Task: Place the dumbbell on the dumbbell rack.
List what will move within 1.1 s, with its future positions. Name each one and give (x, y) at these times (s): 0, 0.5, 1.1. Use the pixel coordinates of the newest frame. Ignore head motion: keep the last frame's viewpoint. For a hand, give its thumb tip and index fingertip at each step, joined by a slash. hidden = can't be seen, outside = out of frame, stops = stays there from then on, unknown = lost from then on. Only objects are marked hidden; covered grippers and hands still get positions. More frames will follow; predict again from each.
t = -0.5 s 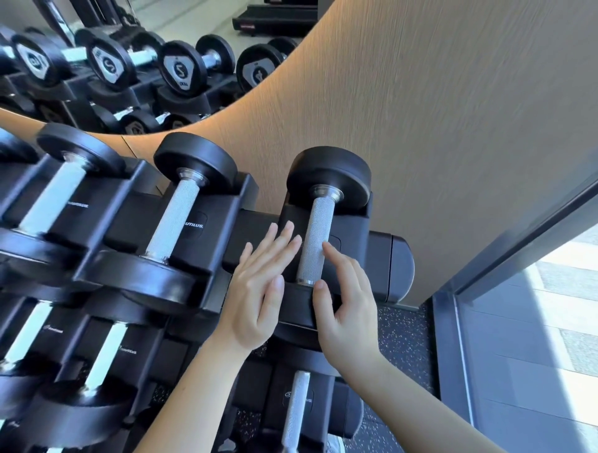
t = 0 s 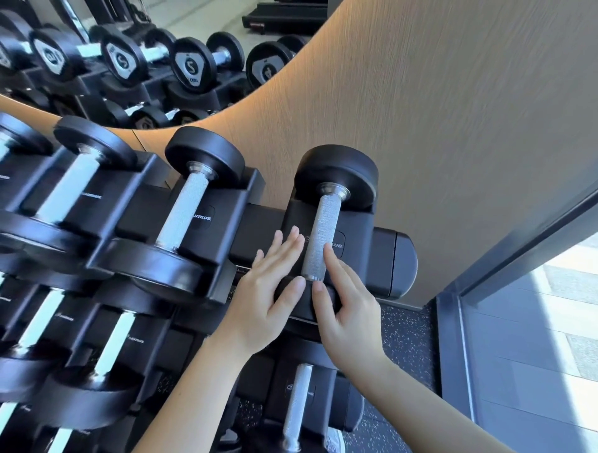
right hand: (318, 279)/(321, 242) (319, 287)/(320, 250) outside

